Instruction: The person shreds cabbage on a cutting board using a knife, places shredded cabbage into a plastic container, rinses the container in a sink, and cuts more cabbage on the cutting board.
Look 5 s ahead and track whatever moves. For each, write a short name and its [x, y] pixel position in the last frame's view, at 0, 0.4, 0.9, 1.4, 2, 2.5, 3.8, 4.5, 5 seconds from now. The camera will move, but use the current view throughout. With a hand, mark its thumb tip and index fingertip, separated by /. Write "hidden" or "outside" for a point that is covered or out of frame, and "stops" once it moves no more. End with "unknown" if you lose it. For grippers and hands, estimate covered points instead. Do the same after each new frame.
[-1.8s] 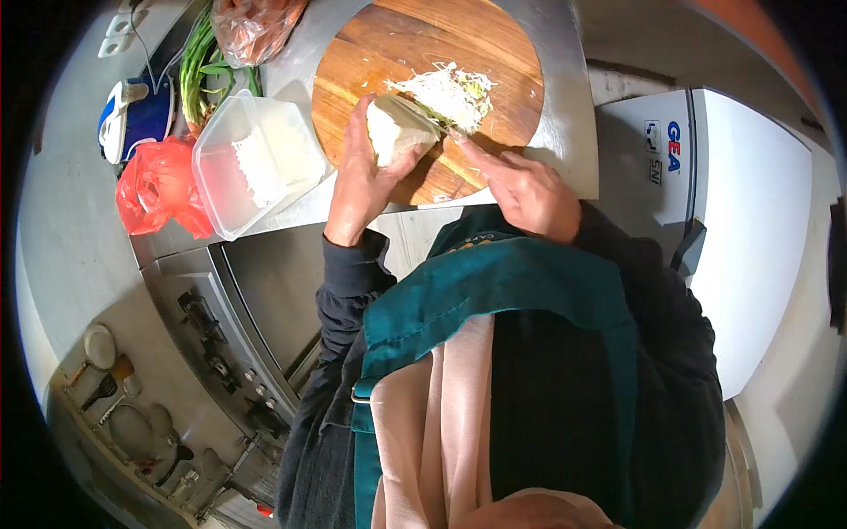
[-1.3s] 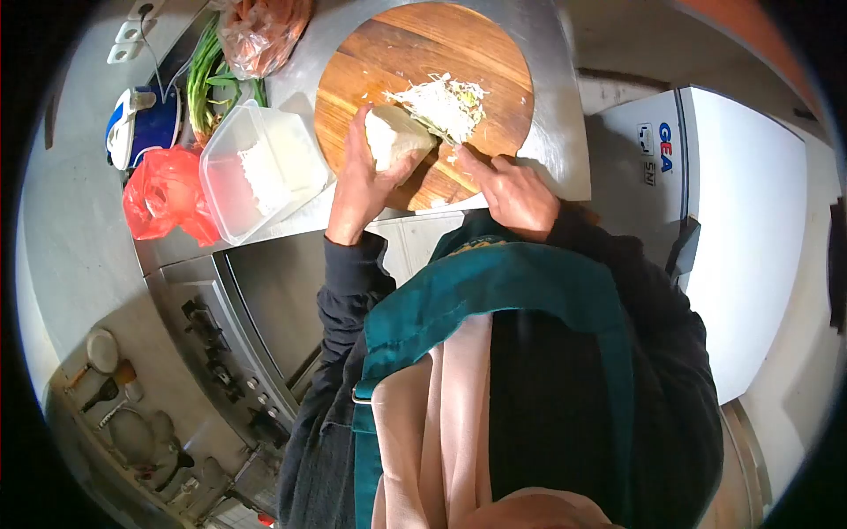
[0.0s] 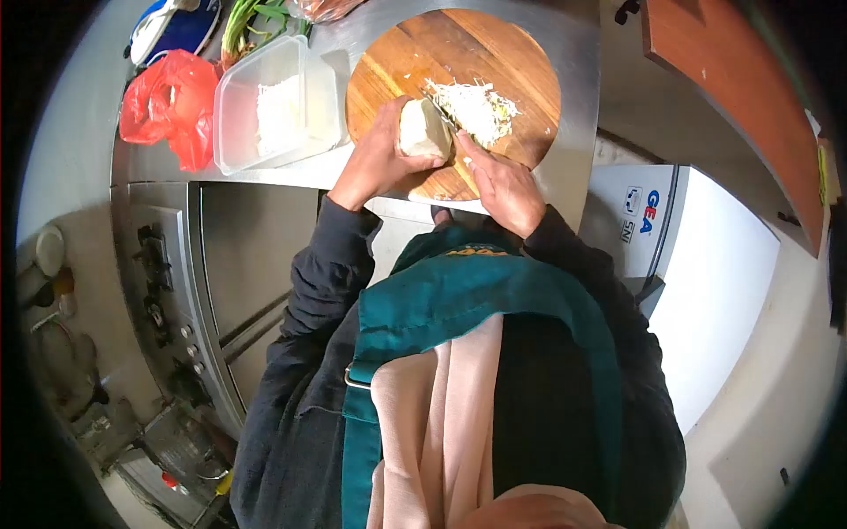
cabbage wedge: [425, 130] [419, 137] [429, 143] [430, 138] [441, 142] stops
kitchen knife: [454, 130] [473, 136] [464, 143] [470, 143] [492, 143] [483, 141] [470, 133] [480, 138] [476, 147]
left hand: [439, 163]/[412, 100] [425, 142]/[405, 107] [445, 155]/[412, 110] [453, 163]/[382, 107] [459, 165]/[415, 102] [458, 164]/[420, 111] [458, 160]/[423, 107] [452, 164]/[422, 109] [447, 161]/[418, 107]
right hand: [477, 173]/[464, 140] [493, 192]/[499, 154] [493, 200]/[480, 159] [515, 199]/[497, 160] [523, 196]/[509, 159] [516, 190]/[500, 153] [501, 179]/[480, 141] [512, 175]/[497, 149] [508, 191]/[493, 157]

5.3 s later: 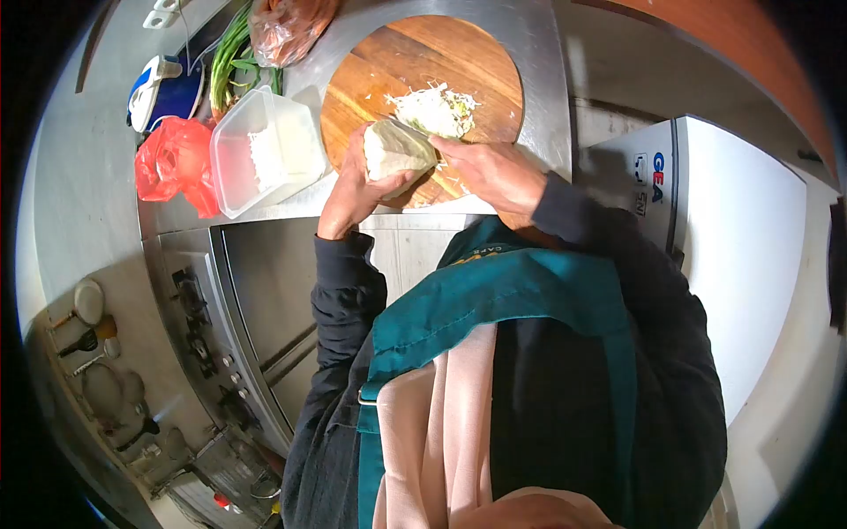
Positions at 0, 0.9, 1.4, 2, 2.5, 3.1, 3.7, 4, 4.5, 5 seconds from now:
cabbage wedge: [398, 151] [373, 144] [378, 142] stops
kitchen knife: [421, 134] [439, 138] [431, 140] [432, 139] [423, 137] [421, 138] [424, 140] [412, 135] [397, 129] [426, 145]
left hand: [409, 174]/[379, 125] [387, 156]/[343, 121] [394, 144]/[349, 117] stops
right hand: [462, 163]/[438, 140] [485, 185]/[463, 148] [472, 180]/[448, 147] [468, 178]/[446, 148] [461, 173]/[440, 145] [458, 171]/[438, 145] [464, 171]/[441, 147] [457, 170]/[430, 143] [437, 159]/[410, 134] [464, 182]/[443, 155]

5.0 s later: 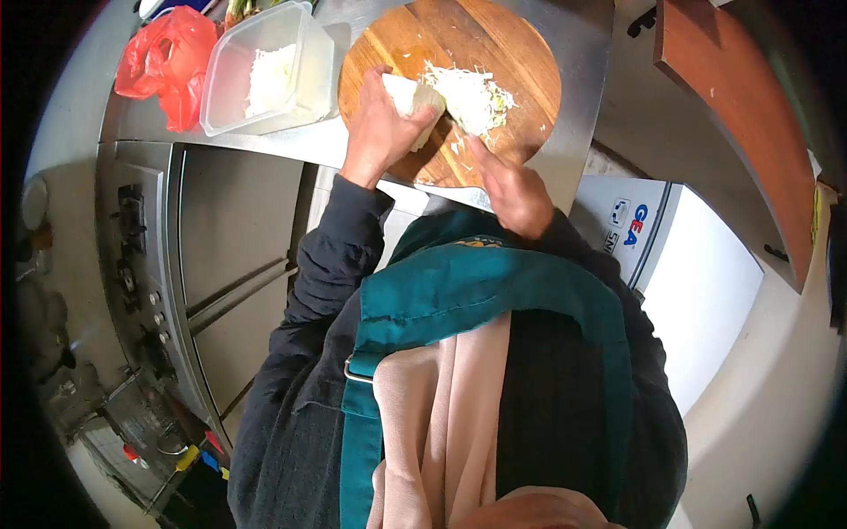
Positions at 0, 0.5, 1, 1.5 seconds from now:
cabbage wedge: [413, 103] [404, 114] [405, 121] [409, 114]
kitchen knife: [459, 126] [492, 124] [490, 128] [446, 110]
left hand: [433, 109]/[383, 69] [404, 104]/[379, 77] [408, 119]/[390, 99] [414, 103]/[387, 100]
right hand: [484, 174]/[472, 141] [524, 171]/[511, 136] [517, 180]/[503, 140] [465, 160]/[455, 121]

